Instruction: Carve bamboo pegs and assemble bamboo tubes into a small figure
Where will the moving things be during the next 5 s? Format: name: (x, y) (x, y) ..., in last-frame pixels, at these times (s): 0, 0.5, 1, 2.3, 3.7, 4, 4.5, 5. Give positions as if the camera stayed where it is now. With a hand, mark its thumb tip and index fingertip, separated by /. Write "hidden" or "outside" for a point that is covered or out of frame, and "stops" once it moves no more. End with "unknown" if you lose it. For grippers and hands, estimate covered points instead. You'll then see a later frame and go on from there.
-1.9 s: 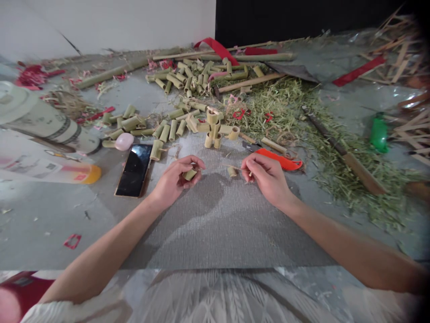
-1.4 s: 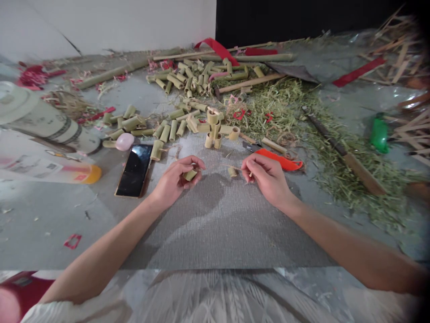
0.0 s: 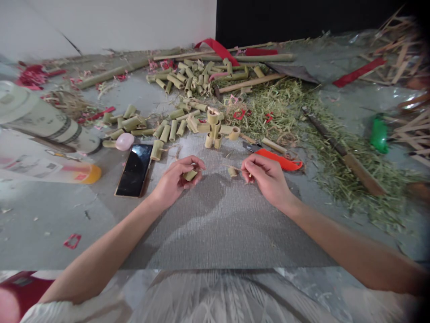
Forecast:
bamboo tube figure: (214, 129) (214, 129) (214, 129) (211, 127) (204, 140) (205, 142) (205, 142) (212, 143)
left hand: (195, 169)/(202, 170) (195, 169)/(202, 171) (195, 169)/(202, 170) (189, 172)/(195, 166) (199, 168)/(198, 162) (202, 173)/(198, 165) (200, 172)/(198, 164) (181, 159)/(185, 156)
right hand: (245, 162)/(244, 173) (244, 162)/(244, 174) (244, 163)/(244, 174) (208, 136)/(214, 132) (199, 150)/(201, 147) (200, 153)/(201, 147) (200, 152)/(199, 149) (208, 144)/(211, 142)

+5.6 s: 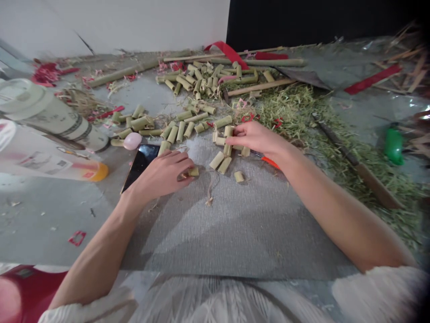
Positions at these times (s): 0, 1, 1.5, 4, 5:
short green bamboo piece: (193, 171) (197, 173) (202, 172) hidden hidden
thin twine with small bamboo peg: (210, 194) (210, 194) (185, 166) (211, 178) (227, 139)
left hand: (193, 175)/(190, 171) (197, 178)/(197, 171) (167, 151)/(166, 157) (212, 181)/(212, 174) (225, 133)/(235, 103)
right hand: (223, 142)/(228, 143) (201, 176)/(199, 171) (202, 176)/(198, 169) (217, 178)/(217, 174) (226, 137)/(226, 142)

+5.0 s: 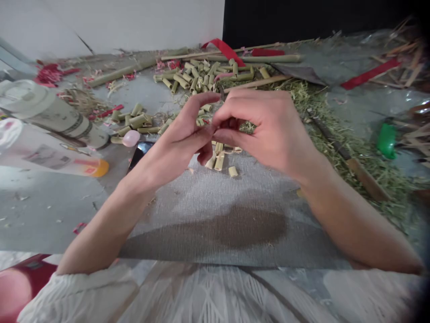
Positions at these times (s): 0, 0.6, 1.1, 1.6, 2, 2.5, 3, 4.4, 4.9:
thin twine with small bamboo peg: (212, 133) (233, 120) (216, 145) (212, 152) (211, 155) (221, 143) (219, 150) (214, 153) (213, 151)
left hand: (213, 128)/(223, 100) (212, 158)/(208, 161) (204, 156)/(205, 155) (206, 157)/(207, 157) (205, 159)/(207, 159) (208, 157)/(211, 155) stops
right hand: (213, 132)/(214, 137) (239, 119)/(242, 125) (225, 143)/(219, 151) (222, 149)/(216, 156) (220, 151)/(214, 159) (232, 138)/(230, 149) (229, 141)/(232, 158) (220, 149)/(222, 159) (220, 147)/(221, 157)

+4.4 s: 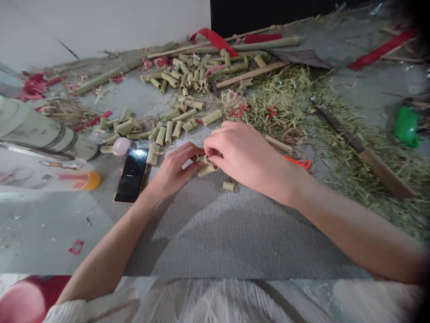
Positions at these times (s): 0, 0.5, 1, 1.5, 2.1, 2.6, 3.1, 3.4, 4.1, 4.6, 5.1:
bamboo tube figure: (210, 165) (209, 163) (207, 157) (207, 157) (210, 158) (209, 159) (210, 162) (212, 162) (214, 161) (219, 159) (218, 159)
thin twine with small bamboo peg: (206, 158) (206, 155) (207, 151) (205, 153) (209, 142) (206, 150) (208, 155) (196, 166) (194, 163) (189, 163) hidden
left hand: (205, 163)/(207, 158) (203, 160)/(205, 158) (201, 156)/(202, 154) (201, 157)/(202, 154) (202, 158)/(203, 154) (203, 158)/(204, 155) (204, 162)/(206, 156) (194, 167)/(199, 159) (192, 168)/(199, 159) (183, 167)/(191, 159) (179, 166)/(185, 159)
right hand: (214, 153)/(216, 163) (214, 150)/(216, 161) (217, 154)/(211, 159) (213, 156)/(208, 161) (219, 140)/(221, 152) (214, 146)/(213, 156) (219, 150)/(214, 153) (224, 151)/(216, 149) (226, 153)/(219, 149) (235, 151)/(230, 153) (234, 147)/(234, 148)

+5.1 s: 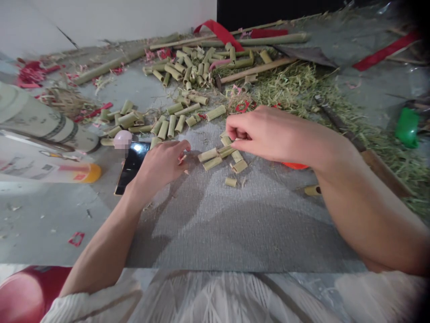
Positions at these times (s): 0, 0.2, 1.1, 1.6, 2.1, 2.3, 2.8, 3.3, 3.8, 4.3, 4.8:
bamboo tube figure: (222, 154) (222, 154) (222, 152) (223, 151) (222, 152) (225, 152) (224, 152) (222, 153) (220, 153) (220, 155) (218, 147)
left hand: (181, 161)/(188, 154) (192, 159)/(198, 152) (208, 160)/(211, 151) (206, 159)/(209, 149) (207, 158)/(209, 151) (208, 159)/(209, 151) (207, 162)/(209, 156) (208, 160)/(209, 154) (208, 159)/(210, 154) (208, 161)/(211, 156) (208, 151)/(208, 146)
right hand: (239, 143)/(239, 143) (237, 148)/(241, 150) (242, 169)/(241, 176) (239, 184)/(237, 188) (234, 156)/(233, 159) (234, 136)/(232, 139) (222, 130)/(220, 138) (222, 138)/(215, 147) (234, 157)/(233, 164) (232, 150)/(223, 148) (208, 189)/(218, 176)

